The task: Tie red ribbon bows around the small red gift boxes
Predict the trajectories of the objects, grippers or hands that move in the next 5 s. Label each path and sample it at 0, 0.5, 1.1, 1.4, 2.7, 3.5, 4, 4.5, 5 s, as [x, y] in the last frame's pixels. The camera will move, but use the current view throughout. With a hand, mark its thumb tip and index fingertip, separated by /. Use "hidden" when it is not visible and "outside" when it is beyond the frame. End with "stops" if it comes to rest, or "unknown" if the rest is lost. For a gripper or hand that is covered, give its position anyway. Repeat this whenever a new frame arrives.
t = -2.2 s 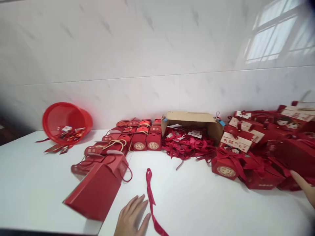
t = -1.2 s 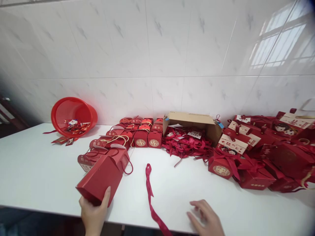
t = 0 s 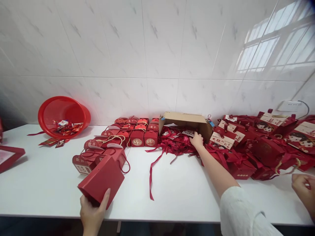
red wedge-shaped gift bag: [102, 182] [135, 193] [146, 192] [153, 188] [161, 192] [161, 192] [160, 193] [162, 190] [161, 189]
white illustrated card: [189, 133] [188, 132] [190, 132] [189, 148] [160, 184] stops
left hand: [109, 189]/[96, 188] [128, 197]/[122, 182] [139, 187]/[137, 182] [147, 180]/[144, 173] [153, 178]/[154, 174] [155, 176]/[153, 174] [155, 176]/[153, 174] [155, 177]/[152, 178] [153, 177]/[152, 178]
right hand: [191, 136]/[194, 133] [189, 132]/[190, 132] [194, 131]/[195, 131] [200, 142]/[200, 142] [167, 173]/[165, 174] [166, 174]/[167, 172] [166, 174]/[167, 173] [172, 152]/[170, 160] [182, 129]/[184, 129]

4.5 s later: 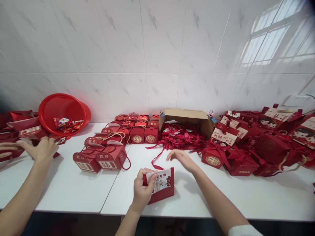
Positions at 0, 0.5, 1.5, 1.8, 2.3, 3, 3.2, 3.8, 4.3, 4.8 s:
red wedge-shaped gift bag: [161, 187] [160, 186] [161, 186] [161, 186] [161, 186] outside outside [181, 234] [172, 194] [173, 189]
white illustrated card: [160, 181] [159, 181] [160, 180] [160, 180] [160, 180] [181, 231] [180, 231] [182, 228] [171, 186] [173, 183]
dark red handle strap: hidden hidden [185, 139] [189, 149] [190, 154] [216, 215] [214, 216] [211, 218] [226, 188] [194, 195]
left hand: [154, 175]/[151, 175] [152, 175]/[151, 176] [153, 173]/[151, 173] [153, 173]/[151, 174] [154, 173]/[151, 174] [177, 213]/[176, 211] [177, 210]/[175, 208] [183, 207]/[181, 208] [163, 173]/[163, 175] [169, 173]/[167, 173]
right hand: [171, 149]/[169, 157] [182, 125]/[185, 126] [189, 148]/[185, 149] [192, 149]/[190, 151] [189, 156]/[188, 156] [186, 205]/[178, 207] [186, 206]/[179, 206] [185, 201]/[178, 204] [204, 167]/[204, 161] [178, 182]/[175, 178]

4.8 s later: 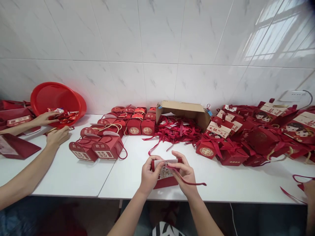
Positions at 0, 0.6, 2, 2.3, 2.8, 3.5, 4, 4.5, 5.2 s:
white illustrated card: [165, 170] [165, 172] [168, 175] stops
dark red handle strap: [185, 181] [181, 182] [181, 168] [179, 175] [179, 173] [178, 174] [177, 173] [177, 171] [176, 170]
left hand: [163, 162]/[161, 162] [162, 162]/[161, 163] [167, 180]/[162, 180] [167, 181]/[163, 181] [167, 182]/[163, 181] [166, 179]/[165, 179] [167, 177]/[172, 172] [166, 173]/[168, 173] [165, 169]/[167, 170]
right hand: [171, 169]/[168, 166] [169, 168]/[165, 164] [183, 169]/[181, 159] [177, 172]/[174, 169] [177, 169]/[176, 167] [178, 172]/[175, 172] [177, 172]/[173, 172] [176, 170]/[173, 169] [173, 173]/[172, 168]

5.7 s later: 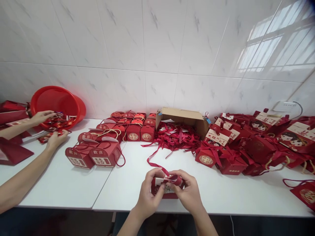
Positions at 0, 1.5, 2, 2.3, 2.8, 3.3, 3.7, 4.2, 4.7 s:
red wedge-shaped gift bag: [167, 187] hidden [270, 194] stops
white illustrated card: [167, 186] hidden [275, 185] stops
dark red handle strap: [177, 180] hidden [298, 180] stops
red gift box with gold emblem and bow: [207, 155] [207, 155] [207, 155] [207, 155] [214, 156] [222, 160] [225, 160] [235, 157] [234, 159]
red gift box with ribbon bow: [233, 163] [233, 163] [233, 163] [233, 163] [240, 163] [250, 167] [254, 165] [265, 164] [264, 167]
left hand: [161, 185]/[160, 171] [165, 186]/[166, 174] [164, 188]/[168, 182] [164, 188]/[168, 183] [164, 187]/[168, 182] [164, 186]/[168, 182] [165, 186]/[167, 183] [165, 186]/[167, 182] [163, 184]/[166, 181]

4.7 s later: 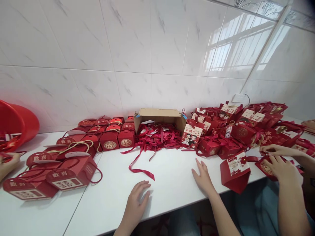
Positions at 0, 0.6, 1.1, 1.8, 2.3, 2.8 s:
long red satin ribbon: [130, 168] [133, 177] [131, 205] [181, 184] [191, 192] [206, 203]
small red box with cord handles: [72, 174] [72, 174] [72, 174] [72, 174] [68, 179] [135, 198]
left hand: [147, 191]/[150, 187] [140, 187]/[144, 186] [145, 213]/[149, 216] [73, 210]/[69, 205] [83, 177]/[43, 178] [111, 201]/[106, 178]
right hand: [194, 169]/[196, 160] [150, 212]/[143, 213] [152, 212]/[149, 213] [211, 175]/[208, 174] unknown

